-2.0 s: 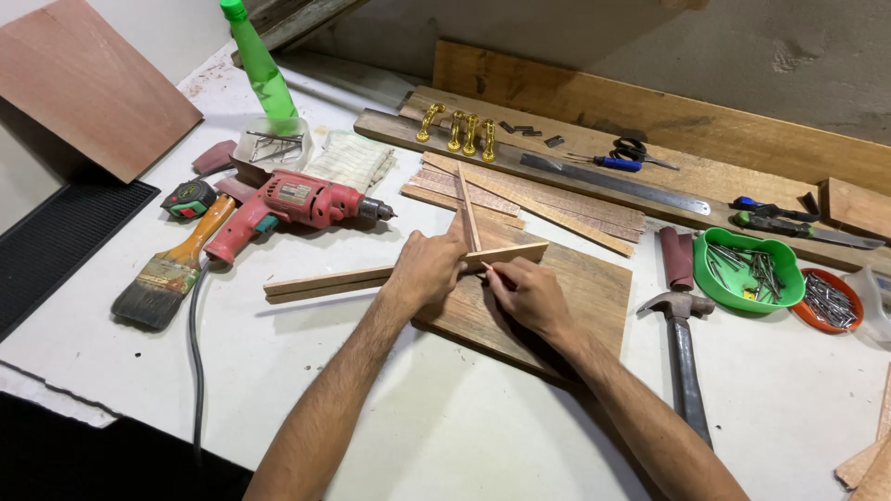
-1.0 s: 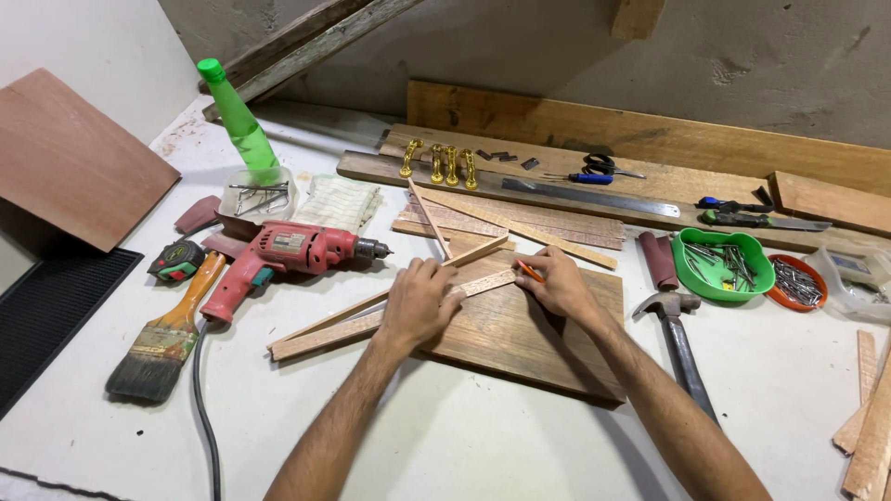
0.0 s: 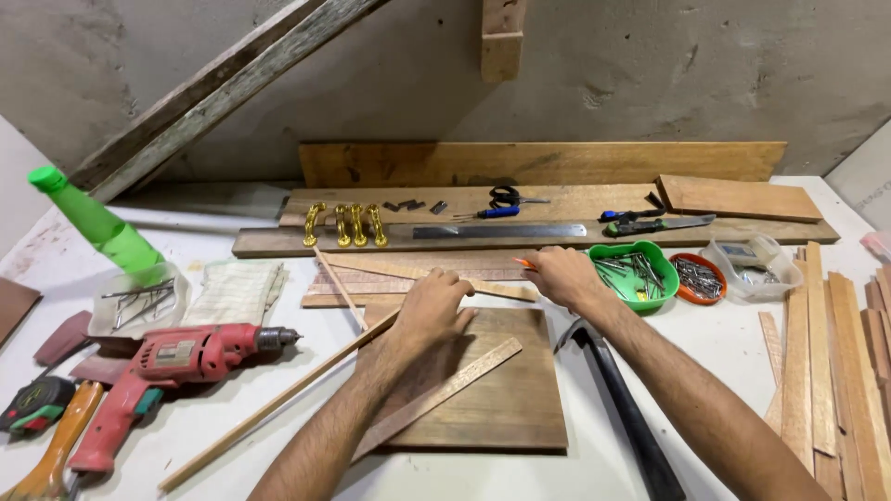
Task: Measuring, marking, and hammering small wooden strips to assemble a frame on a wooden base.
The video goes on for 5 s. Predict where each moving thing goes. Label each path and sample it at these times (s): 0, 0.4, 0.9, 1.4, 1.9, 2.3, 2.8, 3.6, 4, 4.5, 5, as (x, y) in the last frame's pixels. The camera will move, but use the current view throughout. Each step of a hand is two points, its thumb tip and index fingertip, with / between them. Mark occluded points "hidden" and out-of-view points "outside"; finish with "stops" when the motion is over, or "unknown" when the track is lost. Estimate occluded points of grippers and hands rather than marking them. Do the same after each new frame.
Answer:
orange pencil: (525, 263) (516, 253) (506, 242) (504, 245) (476, 234) (457, 301) (499, 362) stops
steel ruler: (500, 231) (500, 231) (499, 248) (484, 241) (461, 230) (396, 310) (351, 438) (345, 453) (348, 448) (349, 459) (351, 458)
left hand: (475, 313)/(466, 296) (485, 278)/(478, 260) (487, 271)/(482, 256) (483, 272)/(473, 259) (464, 222)/(450, 218) (415, 307)/(401, 294) (425, 418)/(413, 383) (462, 404)/(454, 388) stops
right hand: (524, 275)/(530, 265) (513, 251)/(511, 232) (509, 264)/(505, 239) (512, 263)/(503, 247) (476, 259)/(475, 248) (441, 318)/(454, 314) (485, 372)/(482, 358) (484, 381)/(486, 361) stops

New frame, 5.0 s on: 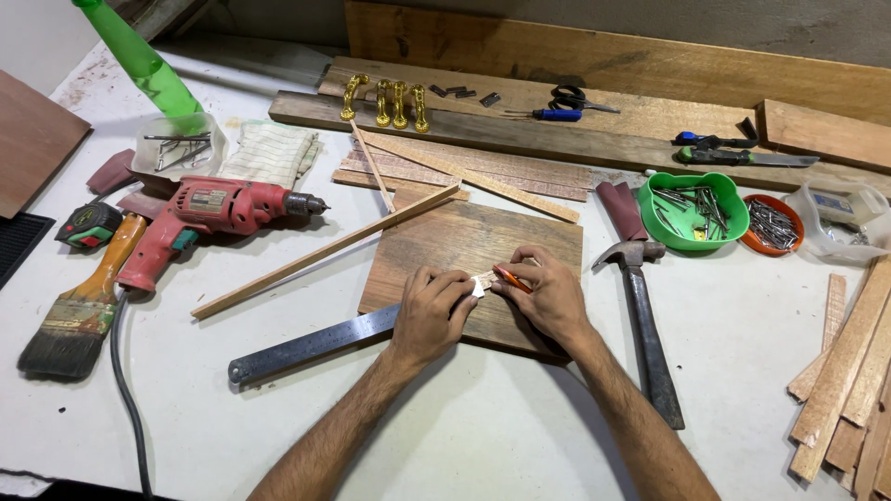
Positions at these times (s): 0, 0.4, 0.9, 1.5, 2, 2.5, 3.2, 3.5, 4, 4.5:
flat wooden strip: (404, 315) (404, 313) (404, 317) (403, 318) (405, 314) (424, 305) stops
orange pencil: (515, 280) (496, 280) (488, 282) (489, 284) (500, 276) (528, 250) (610, 205) (650, 163) (628, 145) hidden
steel ruler: (358, 328) (358, 329) (358, 330) (358, 330) (359, 327) (359, 321) (544, 261) (604, 168) (562, 147) (548, 145)
left hand: (475, 301)/(471, 286) (474, 298)/(471, 288) (477, 299)/(473, 289) (474, 299)/(471, 292) (475, 295)/(472, 285) (477, 248)/(479, 245) (544, 213)/(535, 211) (553, 218)/(545, 187) (527, 156)/(539, 132) (522, 157)/(524, 136)
right hand: (494, 289)/(499, 272) (504, 289)/(496, 275) (497, 289)/(494, 281) (498, 289)/(495, 282) (508, 279)/(508, 273) (515, 253)/(511, 277) (567, 200)/(585, 219) (612, 156)/(629, 175) (596, 153)/(601, 158) (580, 142)/(576, 121)

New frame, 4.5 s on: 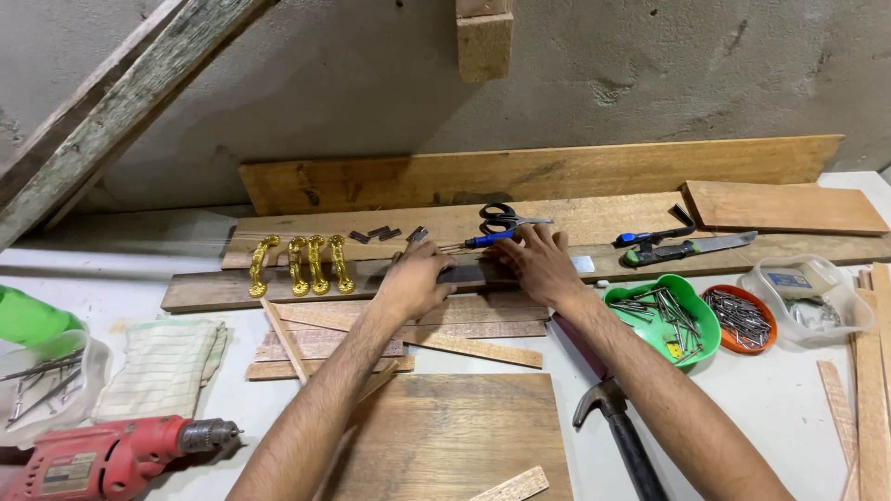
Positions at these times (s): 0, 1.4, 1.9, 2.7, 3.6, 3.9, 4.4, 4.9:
T-shaped wooden strip assembly: (373, 383) (263, 466) outside outside (352, 377) stops
flat wooden strip: (501, 491) (392, 479) (386, 397) (384, 399) (393, 391) stops
left hand: (451, 292)/(449, 266) (372, 460)/(365, 434) outside/(410, 492) outside (583, 414)/(576, 405) (670, 365)/(662, 357) (725, 315)/(718, 305) (720, 310)/(710, 303)
right hand: (508, 261)/(500, 239) (526, 455)/(516, 433) (519, 415)/(510, 389) (490, 415)/(487, 397) (653, 364)/(651, 354) (744, 340)/(737, 333) (732, 316)/(732, 309) (732, 309)/(735, 305)

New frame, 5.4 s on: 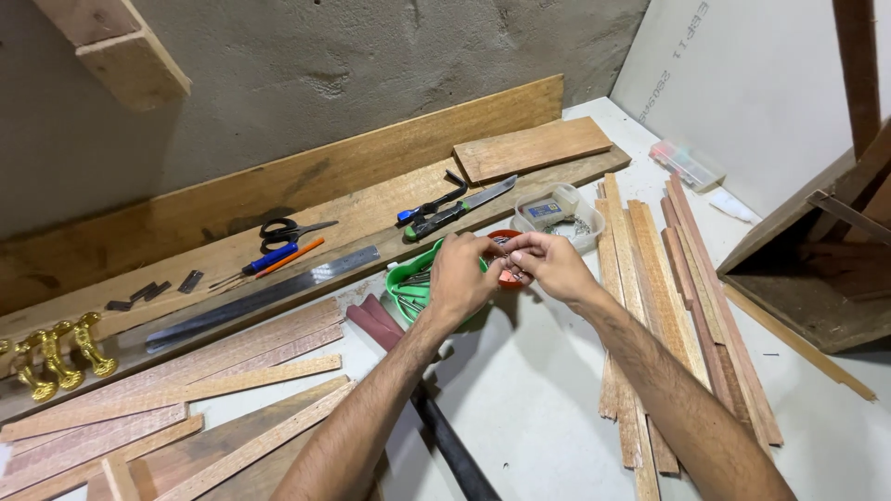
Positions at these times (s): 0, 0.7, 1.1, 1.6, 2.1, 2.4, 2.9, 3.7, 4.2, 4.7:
claw hammer: (445, 438) (445, 438) (445, 438) (471, 422) (399, 455) (397, 453) (392, 461) (372, 476) (368, 482) (371, 484)
left hand: (501, 264)/(499, 258) (495, 286)/(498, 272) (431, 337)/(442, 325) (286, 415)/(286, 404) (296, 408)/(294, 401) (296, 411)/(296, 402) (294, 415)/(296, 404) (300, 411)/(299, 401) (300, 417)/(295, 404) (286, 417)/(285, 405)
right hand: (513, 254)/(504, 250) (506, 281)/(508, 267) (459, 351)/(473, 351) (432, 397)/(449, 389) (352, 419)/(360, 432) (348, 422)/(352, 430) (338, 438)/(330, 420) (307, 454)/(315, 431) (306, 456)/(322, 443) (310, 455)/(321, 435)

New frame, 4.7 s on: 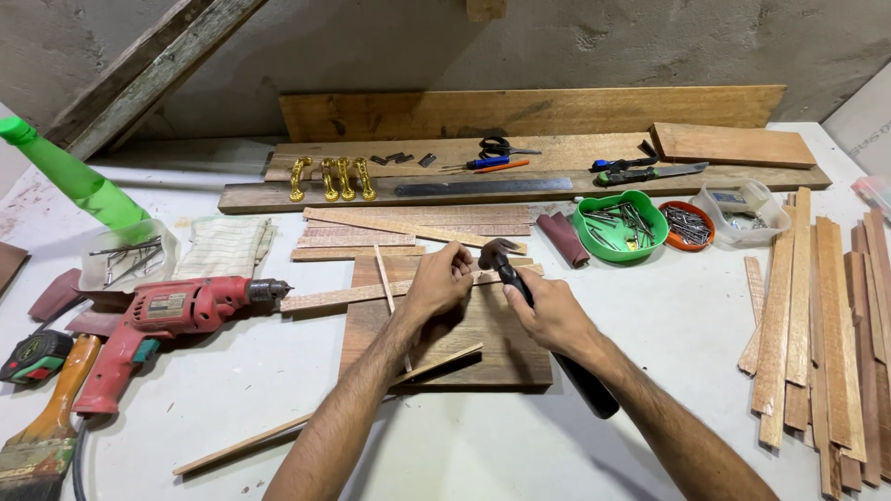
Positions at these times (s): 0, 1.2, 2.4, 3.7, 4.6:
flat wooden strip: (402, 288) (408, 290) (429, 236) (333, 276) (293, 263)
claw hammer: (547, 326) (566, 332) (560, 310) (562, 283) (562, 283)
left hand: (473, 273)/(473, 265) (491, 286)/(486, 278) (512, 233)/(520, 218) (414, 231)/(415, 202) (352, 236)/(352, 207)
right hand: (509, 289)/(511, 285) (528, 297)/(528, 281) (509, 289)/(511, 265) (454, 284)/(459, 263) (405, 262)/(414, 232)

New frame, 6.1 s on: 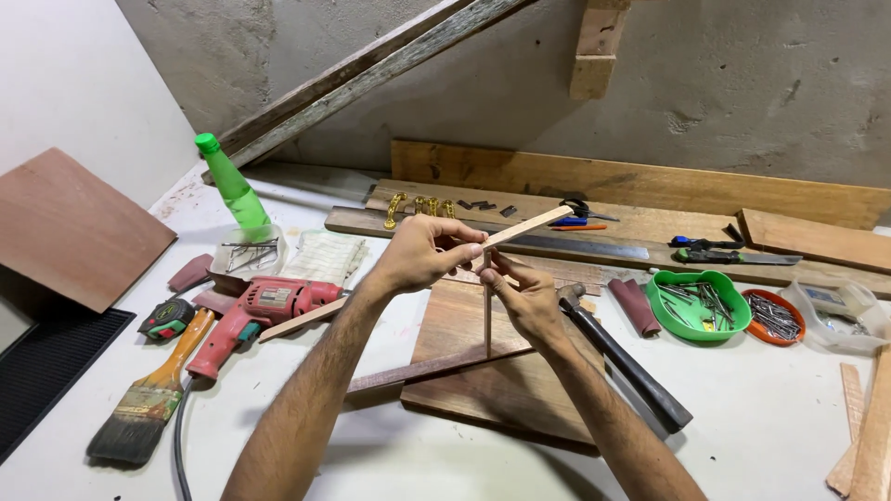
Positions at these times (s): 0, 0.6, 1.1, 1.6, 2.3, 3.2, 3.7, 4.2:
flat wooden strip: (425, 270) (420, 259) (416, 257) stops
right hand: (487, 277)/(481, 258) (485, 275)/(480, 256) (487, 275)/(479, 265) (487, 270)/(479, 271) (493, 259)/(487, 262) stops

